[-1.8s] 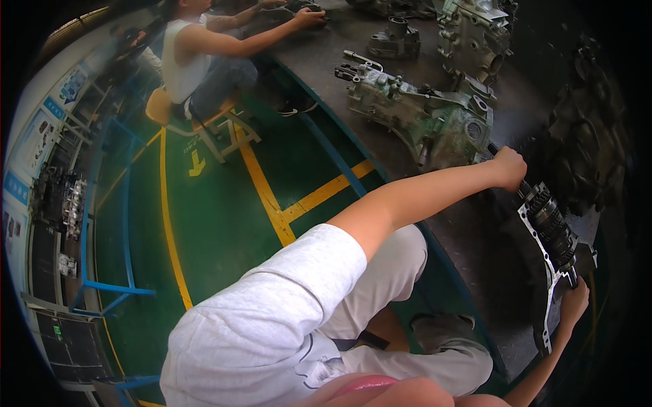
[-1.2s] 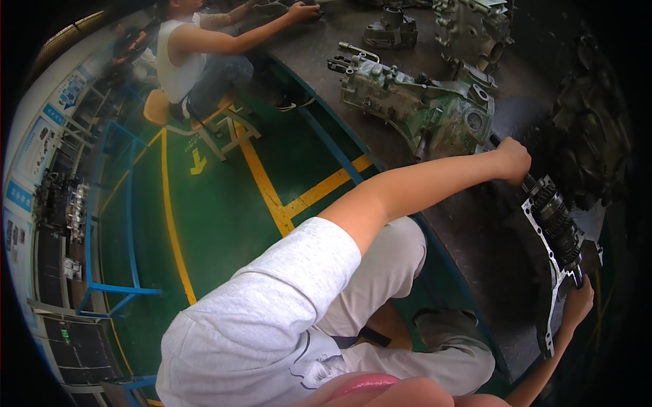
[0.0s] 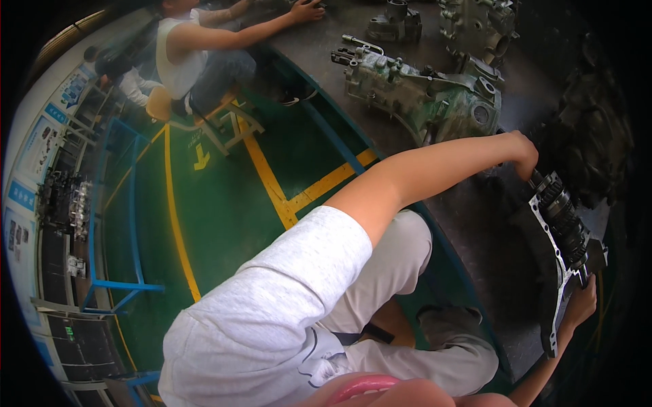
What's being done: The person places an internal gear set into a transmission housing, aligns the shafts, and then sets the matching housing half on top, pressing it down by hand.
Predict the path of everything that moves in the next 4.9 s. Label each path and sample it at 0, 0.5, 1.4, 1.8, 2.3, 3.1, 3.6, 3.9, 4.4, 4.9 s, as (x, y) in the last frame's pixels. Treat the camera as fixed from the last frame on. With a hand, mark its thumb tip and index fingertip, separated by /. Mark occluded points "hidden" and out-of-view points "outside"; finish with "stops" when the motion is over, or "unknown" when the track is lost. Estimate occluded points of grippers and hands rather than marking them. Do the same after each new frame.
steel gear shaft assembly: (562, 217) (563, 210) (558, 207) (560, 207) (562, 213) (559, 206) stops
left hand: (523, 176)/(519, 166) (520, 172)/(516, 165) (515, 160)/(513, 152) (518, 163)/(516, 152) (515, 160)/(522, 141) (509, 160)/(513, 144) stops
right hand: (585, 282)/(593, 272) (588, 273)/(596, 266) (579, 280)/(583, 276) (575, 281)/(582, 277) (577, 278)/(583, 269) (578, 272)/(583, 263) (580, 274)/(584, 267) (576, 272)/(582, 266) (583, 272)/(585, 268) (582, 270)/(585, 266)

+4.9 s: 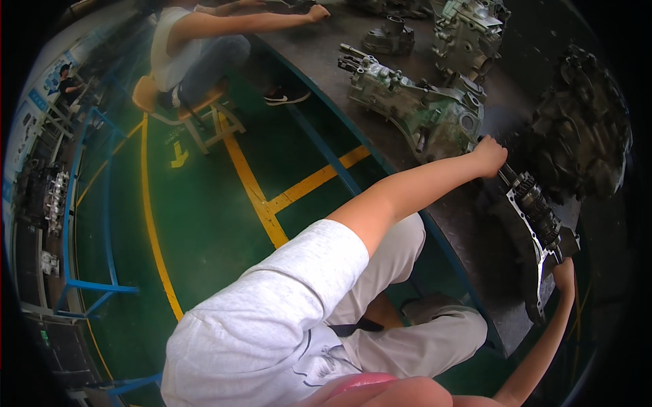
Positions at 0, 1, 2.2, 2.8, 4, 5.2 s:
left hand: (491, 167)/(494, 158) (493, 170)/(493, 161) (490, 167)/(491, 158) (491, 165)/(491, 161) (491, 168)/(491, 160) (493, 193)/(496, 181)

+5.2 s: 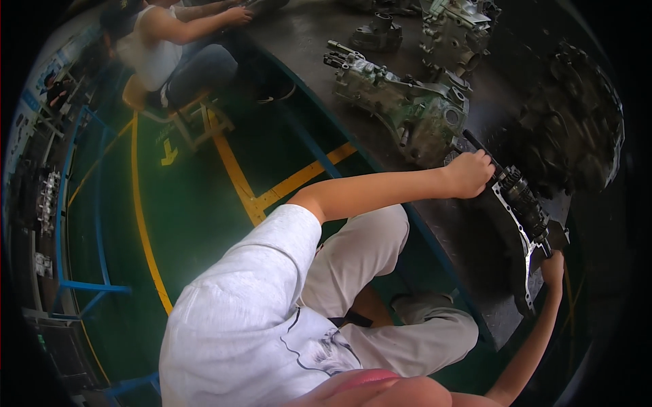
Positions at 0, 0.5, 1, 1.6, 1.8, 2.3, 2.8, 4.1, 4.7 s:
steel gear shaft assembly: (524, 205) (525, 207) (526, 209) (533, 221) (535, 222) (530, 213) (527, 212) (524, 210) (522, 207)
small dark metal sleeve: hidden (458, 189) (425, 181) (323, 55) (323, 55) (322, 54) (320, 55) (300, 44) (300, 44)
left hand: (479, 186)/(482, 175) (461, 195)/(469, 175) (424, 194)/(429, 162) (329, 60)/(315, 48) (330, 57)/(315, 49) (326, 66)/(327, 59) (320, 68)/(321, 65) (469, 107)/(467, 97) (475, 162)/(477, 156)

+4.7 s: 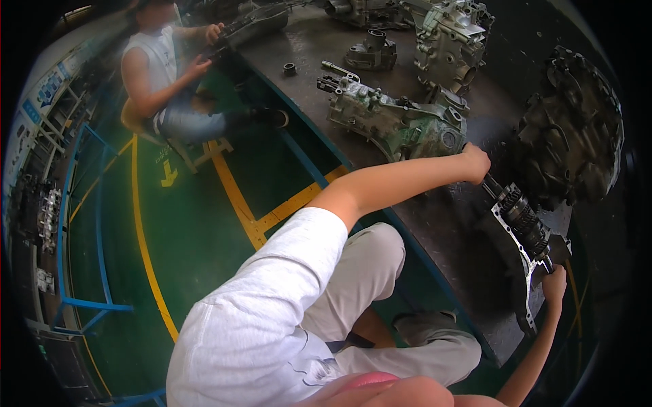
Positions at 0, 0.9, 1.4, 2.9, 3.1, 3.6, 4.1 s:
left hand: (472, 180)/(475, 173) (479, 178)/(479, 171) (479, 178)/(478, 171) (476, 181)/(474, 175) (476, 185)/(475, 178) (478, 184)/(483, 171) (495, 199)/(501, 181)

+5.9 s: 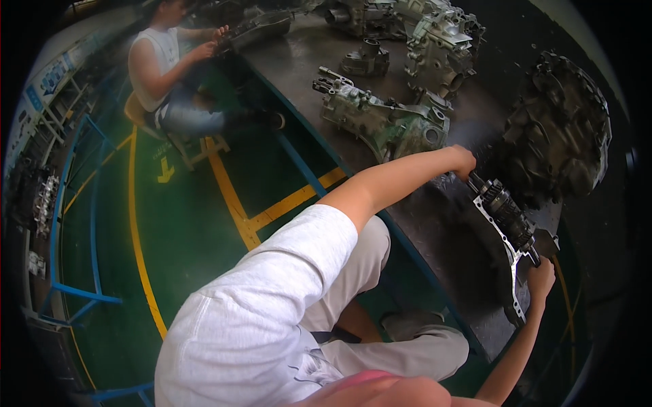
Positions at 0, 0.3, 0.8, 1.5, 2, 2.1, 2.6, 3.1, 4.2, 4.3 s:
left hand: (462, 180)/(461, 172) (464, 181)/(463, 172) (466, 182)/(464, 174) (463, 184)/(460, 178) (466, 183)/(464, 175) (467, 182)/(465, 175) (461, 173)/(460, 167) (459, 174)/(458, 167) (329, 71)/(328, 78) (327, 71)/(328, 79)
right hand: (537, 266)/(539, 257) (538, 265)/(541, 256) (540, 264)/(544, 256) (539, 266)/(542, 258) (536, 270)/(537, 268) (536, 272)/(536, 268) (525, 270)/(529, 269) (535, 267)/(535, 260) (463, 127)/(467, 132) (455, 118)/(454, 128)

